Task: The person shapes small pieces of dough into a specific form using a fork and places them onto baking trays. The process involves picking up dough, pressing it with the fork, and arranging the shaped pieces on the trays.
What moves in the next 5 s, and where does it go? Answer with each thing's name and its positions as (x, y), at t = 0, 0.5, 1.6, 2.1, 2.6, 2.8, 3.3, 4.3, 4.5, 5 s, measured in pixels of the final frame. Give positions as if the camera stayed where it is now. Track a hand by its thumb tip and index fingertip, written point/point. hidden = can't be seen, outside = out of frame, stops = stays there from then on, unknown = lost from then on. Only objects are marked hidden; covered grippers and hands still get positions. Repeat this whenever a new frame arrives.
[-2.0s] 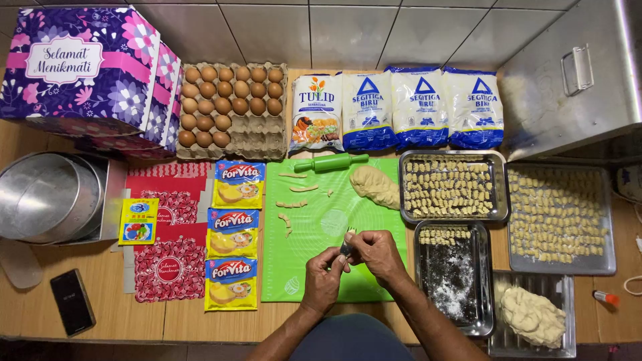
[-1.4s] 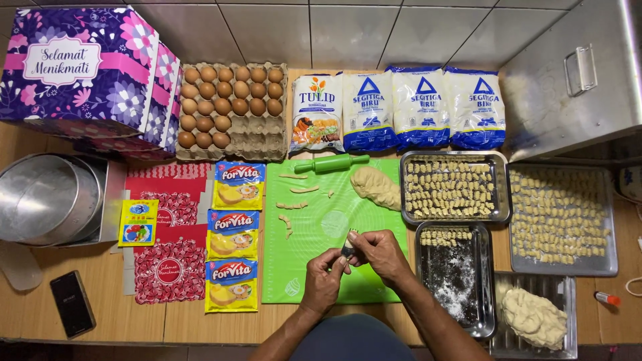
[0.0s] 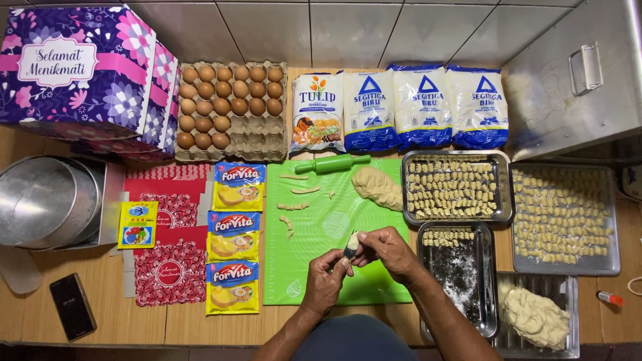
right hand: (358, 235)/(355, 254) (358, 236)/(355, 254) (357, 228)/(354, 252) (354, 230)/(358, 252) (360, 229)/(356, 251) (359, 232)/(357, 252) (359, 230)/(357, 237) (352, 235)/(351, 242) stops

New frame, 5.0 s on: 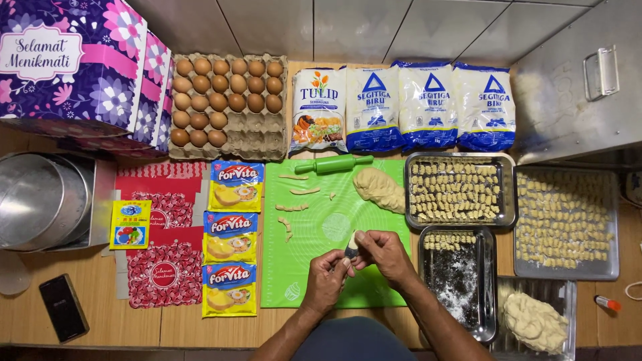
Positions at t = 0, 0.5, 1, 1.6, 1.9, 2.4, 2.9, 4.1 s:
metal fork: (349, 257) (350, 256) (347, 254) (355, 230) (366, 193) (369, 189) (370, 193) (365, 194)
small dough piece: (353, 241) (355, 241) (352, 238) (361, 210) (372, 173) (375, 169) (377, 171) (370, 174)
left hand: (350, 258)/(355, 262) (351, 259)/(355, 264) (349, 256)/(354, 259) (357, 234)/(362, 238) (366, 193)/(372, 194) (367, 190)/(375, 189) (368, 195)/(377, 192) (363, 195)/(371, 194)
right hand: (356, 234)/(354, 252) (356, 231)/(357, 252) (352, 232)/(354, 250) (362, 218)/(360, 229) (378, 167)/(374, 188) (381, 166)/(378, 186) (375, 176)/(375, 190) (369, 169)/(370, 192)

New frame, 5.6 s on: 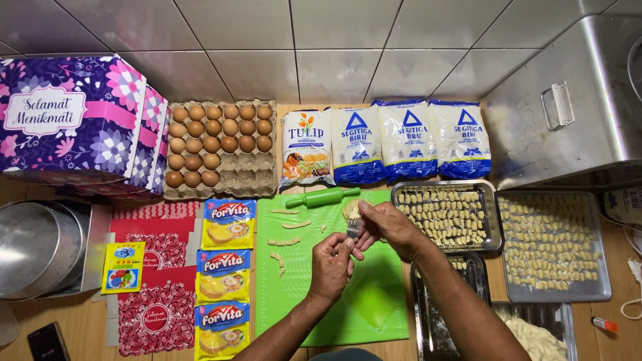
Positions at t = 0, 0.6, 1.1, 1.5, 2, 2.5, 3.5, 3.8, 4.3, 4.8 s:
metal fork: (351, 237) (352, 235) (353, 236) (353, 236) (351, 236) (350, 241) (350, 245) (347, 245) (371, 264) (405, 274)
small dough piece: (354, 212) (357, 210) (358, 210) (359, 207) (357, 208) (355, 212) (360, 212) (360, 219) (398, 242) (450, 264)
left hand: (352, 239)/(358, 243) (352, 237)/(358, 241) (353, 238)/(359, 242) (353, 238)/(359, 241) (351, 238)/(356, 242) (351, 243)/(356, 248) (352, 246)/(357, 251) (348, 246)/(353, 251) (373, 263)/(375, 268) (407, 272)/(412, 271)
right hand: (359, 203)/(357, 236) (359, 201)/(357, 233) (361, 196)/(359, 232) (359, 199)/(359, 233) (356, 214)/(358, 202) (359, 210)/(353, 212) (366, 207)/(351, 207) (359, 219)/(360, 213) (402, 250)/(399, 240) (460, 273)/(449, 265)

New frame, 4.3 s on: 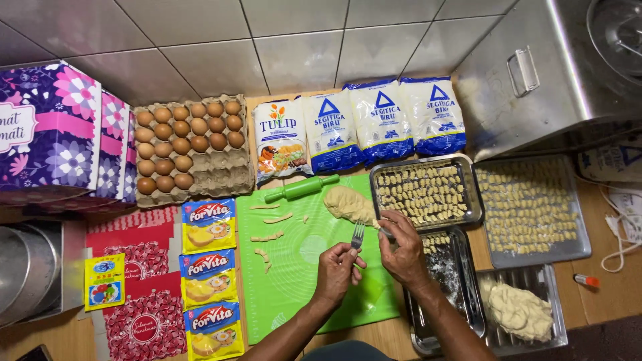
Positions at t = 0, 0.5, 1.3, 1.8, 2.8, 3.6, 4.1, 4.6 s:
metal fork: (354, 250) (390, 256) (388, 263) (389, 263) (385, 259) (383, 258) (382, 256) (370, 252)
small dough piece: (377, 225) (432, 241) (435, 250) (439, 249) (442, 250) (439, 249) (442, 248) hidden
left hand: (356, 249)/(359, 253) (392, 254)/(397, 252) (390, 257)/(393, 254) (392, 258)/(396, 255) (387, 256)/(390, 254) (385, 255)/(388, 252) (383, 254)/(387, 250) (370, 248)/(374, 245)
right hand: (382, 232)/(379, 223) (442, 249)/(432, 242) (440, 259)/(435, 254) (439, 257)/(435, 252) (444, 257)/(439, 253) (437, 258)/(436, 252) (439, 260)/(443, 248) (417, 235)/(418, 225)

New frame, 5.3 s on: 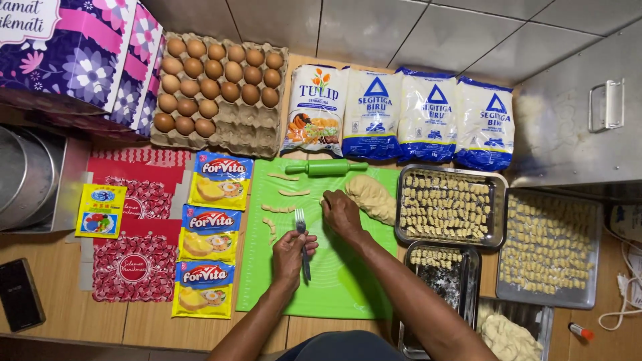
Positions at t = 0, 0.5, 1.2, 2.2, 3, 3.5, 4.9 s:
metal fork: (303, 244) (308, 242) (332, 245) (341, 245) (344, 243) (345, 242) (347, 239)
small dough piece: (322, 202) (321, 204) (339, 223) (351, 221) (352, 218) (353, 216) (356, 212)
left hand: (304, 236)/(306, 233) (308, 235)/(311, 232) (334, 240)/(337, 236) (344, 238)/(348, 234) (347, 235)/(351, 231) stops
right hand: (322, 203)/(324, 199) (322, 204)/(322, 199) (340, 220)/(338, 215) (353, 223)/(350, 202) (357, 222)/(349, 216) (354, 217)/(350, 213) (360, 216)/(356, 213)

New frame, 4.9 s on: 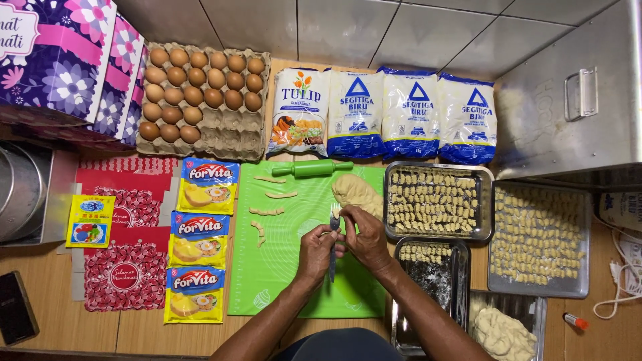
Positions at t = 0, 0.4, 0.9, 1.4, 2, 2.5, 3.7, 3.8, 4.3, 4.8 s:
right hand: (343, 215)/(339, 212) (348, 216)/(347, 215) (343, 217)/(340, 221) (342, 213)/(338, 218) (348, 212)/(344, 221) (341, 211)/(340, 220) (347, 214)/(353, 221) (346, 215)/(351, 218) (345, 216)/(346, 213) (359, 215)/(349, 210)

